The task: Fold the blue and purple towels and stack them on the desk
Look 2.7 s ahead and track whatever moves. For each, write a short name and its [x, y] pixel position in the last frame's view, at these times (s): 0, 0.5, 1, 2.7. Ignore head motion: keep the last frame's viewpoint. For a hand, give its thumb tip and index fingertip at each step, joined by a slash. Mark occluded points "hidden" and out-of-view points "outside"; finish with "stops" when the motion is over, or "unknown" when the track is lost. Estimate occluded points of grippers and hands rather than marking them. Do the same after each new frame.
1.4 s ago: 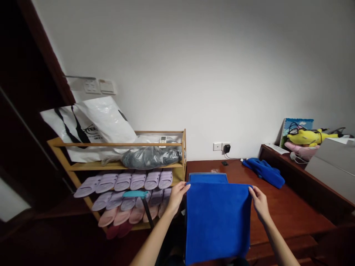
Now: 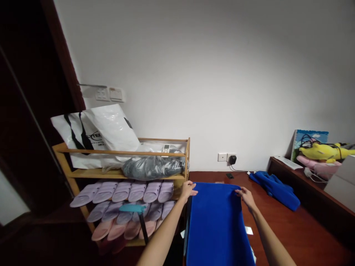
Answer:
blue towel: [216, 222] [212, 213] [212, 206] [225, 251]
stack of folded blue and gray towels: [188, 222] [188, 222] [188, 222] [229, 203]
left hand: [196, 181]/[196, 182] [199, 186]/[197, 183] [202, 196]/[200, 189] outside/[210, 248]
right hand: [237, 189]/[237, 189] [228, 193]/[231, 188] [221, 199]/[225, 192] outside

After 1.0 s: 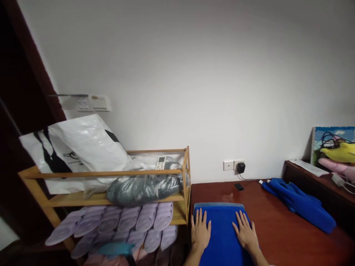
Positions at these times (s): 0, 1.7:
blue towel: [222, 235] outside
stack of folded blue and gray towels: [219, 205] [249, 243]
left hand: [209, 221]/[206, 210] outside
right hand: [233, 222]/[237, 211] outside

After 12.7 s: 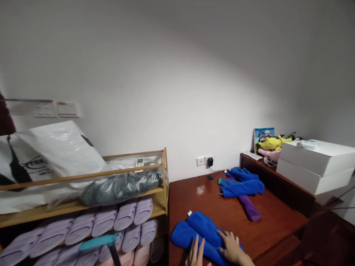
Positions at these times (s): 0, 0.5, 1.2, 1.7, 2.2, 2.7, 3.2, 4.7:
rolled blue towel: [210, 230] [246, 186] stops
blue towel: hidden [200, 235] [205, 242] [212, 251] [214, 252] [215, 245] [215, 245] [219, 225]
right hand: [220, 248]/[217, 229] [246, 190]/[248, 183] [209, 242]/[211, 247] [202, 254]/[197, 240] [216, 250]/[213, 239] [247, 237]/[246, 226] [223, 231]/[227, 220] [256, 217]/[256, 214]

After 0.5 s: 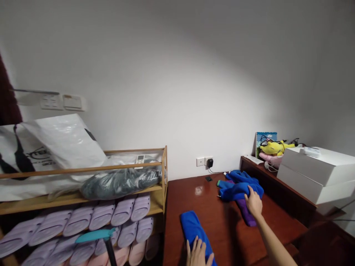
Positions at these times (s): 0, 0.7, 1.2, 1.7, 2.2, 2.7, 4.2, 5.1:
blue towel: [196, 236] [200, 244] [208, 254] [209, 255] [211, 248] [210, 248] [216, 228] [213, 231]
left hand: [211, 254]/[207, 243] [206, 262]/[211, 260] [176, 242]/[177, 236] outside/[200, 251] outside/[188, 247] [197, 257]/[198, 238] unknown
right hand: [245, 194]/[248, 187] [205, 245]/[206, 249] [197, 257]/[193, 242] [211, 253]/[209, 241] [243, 243]/[243, 230] [219, 234]/[224, 223] [254, 222]/[254, 220] [231, 236]/[230, 227]

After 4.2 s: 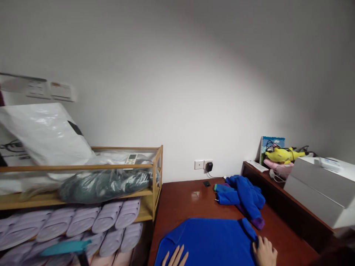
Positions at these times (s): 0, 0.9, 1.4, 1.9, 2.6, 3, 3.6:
blue towel: [211, 244] [207, 250] [210, 251] [213, 252] outside outside [210, 249]
right hand: [256, 243]/[256, 238] [228, 258]/[227, 246] unknown

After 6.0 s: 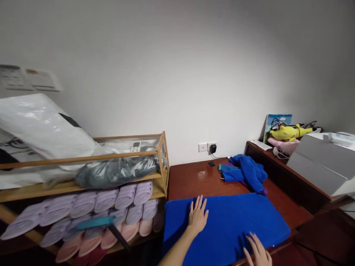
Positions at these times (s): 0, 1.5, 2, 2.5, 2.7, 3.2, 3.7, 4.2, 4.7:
blue towel: [225, 225] [225, 225] [221, 223] [226, 225] [223, 229] [221, 213] [213, 197] [207, 193] [203, 191]
left hand: [204, 212]/[205, 199] [186, 206]/[183, 196] [222, 195]/[220, 188] [223, 186]/[221, 187] [213, 179]/[211, 182] [188, 179]/[187, 174] [181, 171]/[178, 167] [174, 162]/[175, 163] [174, 175]/[173, 168]
right hand: [246, 245]/[246, 230] [246, 199]/[250, 195] unknown

